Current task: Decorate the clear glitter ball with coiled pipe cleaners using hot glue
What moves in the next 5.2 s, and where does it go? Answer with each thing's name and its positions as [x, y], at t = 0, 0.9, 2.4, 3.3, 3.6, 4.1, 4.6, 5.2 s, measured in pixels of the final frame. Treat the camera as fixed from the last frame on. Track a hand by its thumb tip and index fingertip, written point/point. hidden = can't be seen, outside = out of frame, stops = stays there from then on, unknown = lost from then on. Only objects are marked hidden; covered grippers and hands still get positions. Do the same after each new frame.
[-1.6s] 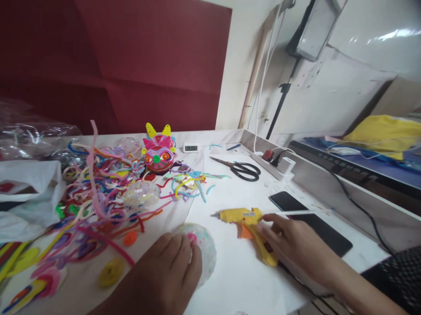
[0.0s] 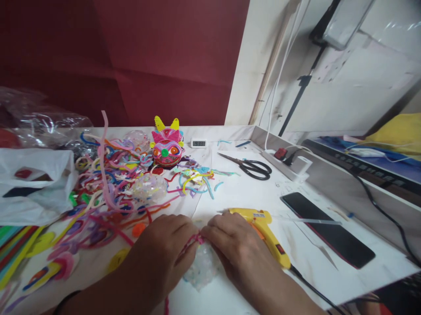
left hand: [189, 235]/[194, 243] [189, 237]/[192, 249] [177, 243]/[189, 244] [194, 237]/[190, 256] [192, 239]/[193, 248] [195, 235]/[196, 248] [196, 238]/[198, 244] [196, 243]/[194, 248]
right hand: [207, 238]/[201, 245] [209, 235]/[203, 247] [207, 236]/[205, 248] [207, 236]/[207, 250] [207, 237]/[208, 251] [207, 236]/[207, 249] stops

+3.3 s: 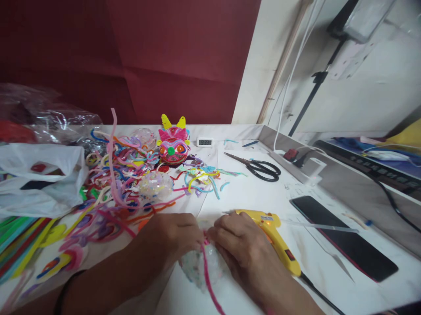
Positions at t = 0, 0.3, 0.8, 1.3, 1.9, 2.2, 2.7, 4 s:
left hand: [199, 236]/[195, 255] [197, 238]/[198, 247] [201, 234]/[201, 247] [201, 238]/[203, 243] [202, 243]/[199, 247] [199, 244]/[206, 237] [202, 242]/[203, 245] [202, 240]/[203, 245]
right hand: [213, 236]/[212, 251] [212, 237]/[213, 252] [213, 236]/[212, 249] [213, 235]/[208, 246] [211, 235]/[209, 248] [210, 236]/[210, 248] [212, 234]/[212, 250] [273, 251]/[265, 244]

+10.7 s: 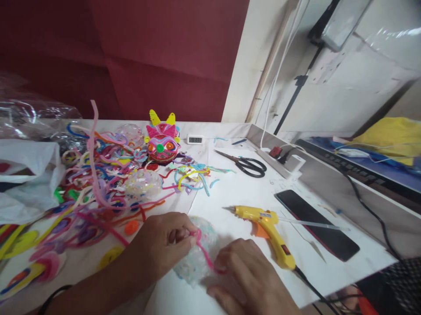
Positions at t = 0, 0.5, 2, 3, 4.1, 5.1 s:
pink pipe cleaner: [200, 242] [200, 240] [200, 235] [200, 234] stops
right hand: [219, 282]/[221, 273] [227, 248]/[211, 250] [208, 223]/[208, 230] [208, 223]/[201, 221] [197, 221]/[192, 227] [207, 242]/[201, 245]

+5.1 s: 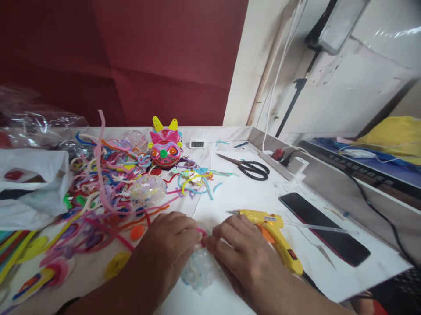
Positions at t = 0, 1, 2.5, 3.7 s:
left hand: [194, 236]/[201, 245] [194, 238]/[202, 245] [191, 238]/[195, 252] [190, 239]/[194, 252]
right hand: [212, 247]/[206, 250] [214, 241]/[208, 248] [208, 241]/[207, 251] [281, 247]/[276, 236]

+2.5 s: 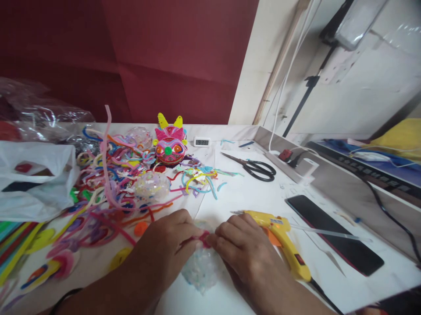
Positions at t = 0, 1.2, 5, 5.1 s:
yellow hot glue gun: [278, 228] [277, 230] hidden [252, 231]
left hand: [195, 237]/[199, 251] [194, 238]/[198, 252] [188, 238]/[197, 242] [188, 239]/[197, 243]
right hand: [213, 241]/[211, 251] [288, 251]/[282, 239] unknown

